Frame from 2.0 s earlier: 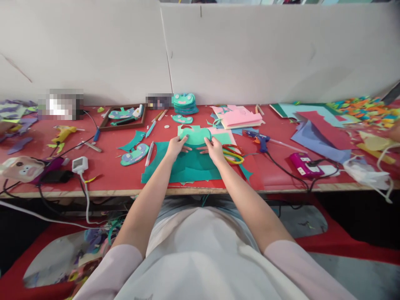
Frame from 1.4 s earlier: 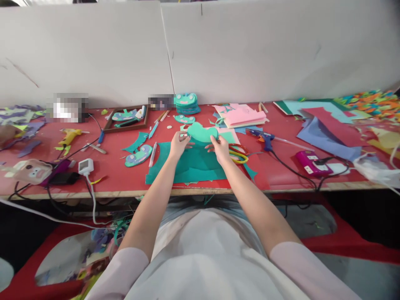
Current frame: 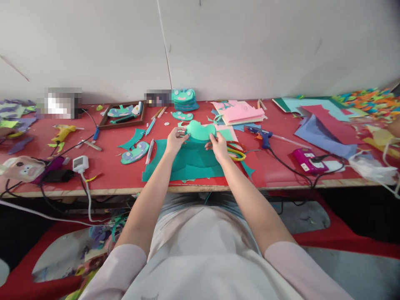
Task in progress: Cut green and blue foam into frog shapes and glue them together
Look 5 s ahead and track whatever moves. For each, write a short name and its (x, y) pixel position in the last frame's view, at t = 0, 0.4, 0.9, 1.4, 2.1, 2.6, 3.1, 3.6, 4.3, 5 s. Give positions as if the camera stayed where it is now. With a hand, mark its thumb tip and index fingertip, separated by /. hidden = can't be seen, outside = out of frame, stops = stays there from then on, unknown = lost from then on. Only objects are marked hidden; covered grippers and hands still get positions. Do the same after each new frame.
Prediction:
left hand: (190, 134)/(185, 131) (190, 133)/(185, 127) (186, 135)/(186, 128) (186, 132)/(185, 137) (187, 131)/(185, 136) (187, 132)/(186, 134) (188, 131)/(183, 133) (188, 132)/(183, 133) (192, 134)/(190, 135) (193, 134)/(192, 135)
right hand: (208, 132)/(212, 137) (209, 131)/(212, 137) (207, 131)/(212, 137) (208, 132)/(210, 136) (208, 133)/(211, 126) (210, 132)/(213, 134) stops

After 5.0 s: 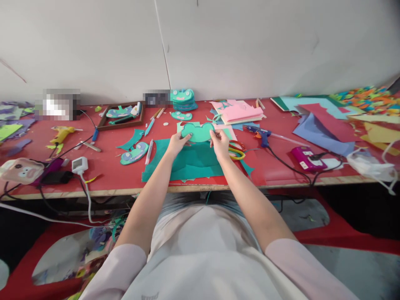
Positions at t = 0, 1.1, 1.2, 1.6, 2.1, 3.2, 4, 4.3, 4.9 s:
green frog-shaped foam cutout: (198, 133) (199, 131) (199, 131) (199, 131) (198, 131) (196, 133) (199, 141) (196, 143) (196, 138)
left hand: (193, 134)/(191, 134) (198, 141)/(195, 139) (196, 138)/(194, 138) (192, 133)/(189, 139) (187, 129)/(187, 137) (188, 131)/(188, 133) (194, 136)/(192, 139) (188, 131)/(188, 137) (188, 132)/(183, 140)
right hand: (211, 130)/(213, 134) (208, 132)/(211, 139) (208, 132)/(211, 139) (207, 132)/(211, 139) (204, 133)/(207, 138) (203, 135)/(206, 140) (211, 131)/(214, 141) (207, 133)/(212, 143) (204, 133)/(204, 140)

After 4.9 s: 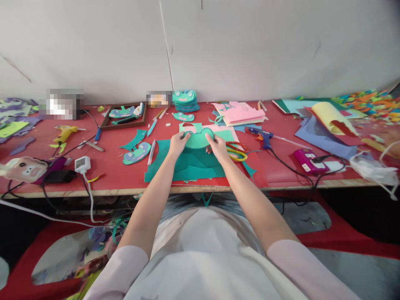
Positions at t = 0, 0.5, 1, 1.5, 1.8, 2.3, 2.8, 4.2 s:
green frog-shaped foam cutout: (199, 139) (200, 134) (197, 133) (189, 130) (184, 127) (186, 129) (186, 129) (200, 134)
left hand: (191, 133)/(185, 141) (193, 133)/(188, 139) (190, 133)/(187, 139) (181, 132)/(180, 135) (176, 130)/(176, 134) (179, 131)/(179, 134) (179, 131)/(178, 134) (195, 134)/(190, 138)
right hand: (207, 134)/(207, 141) (210, 132)/(214, 140) (208, 135)/(209, 146) (207, 137)/(203, 145) (220, 133)/(214, 132) (215, 144)/(209, 139) (217, 142)/(217, 136) (208, 135)/(210, 139)

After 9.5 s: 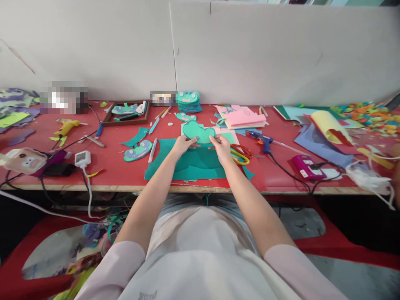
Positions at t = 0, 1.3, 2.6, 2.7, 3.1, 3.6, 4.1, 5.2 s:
right hand: (210, 136)/(213, 140) (212, 135)/(217, 139) (209, 136)/(210, 137) (210, 136)/(211, 139) (224, 130)/(216, 134) (218, 132)/(216, 135) (217, 133)/(216, 137) (213, 134)/(214, 138)

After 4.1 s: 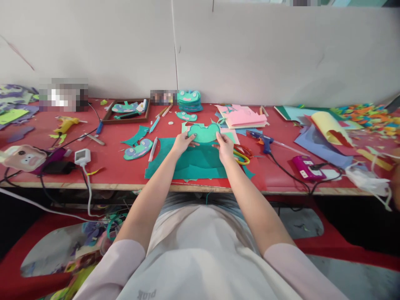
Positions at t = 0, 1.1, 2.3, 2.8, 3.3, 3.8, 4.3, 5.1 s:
yellow-handled scissors: (240, 157) (240, 157) (240, 157) (233, 153) (234, 154) (234, 145) (237, 133) (241, 142)
left hand: (197, 134)/(196, 135) (197, 135)/(196, 135) (202, 127)/(200, 127) (203, 129)/(201, 128) (206, 131)/(204, 130) (206, 131)/(205, 132) (206, 129)/(204, 129) (206, 127)/(203, 128)
right hand: (218, 132)/(217, 136) (214, 134)/(215, 137) (212, 134)/(214, 138) (238, 155)/(238, 149) (234, 155)/(235, 152) (231, 146)/(235, 147) (229, 130)/(237, 138) (230, 139)/(234, 148)

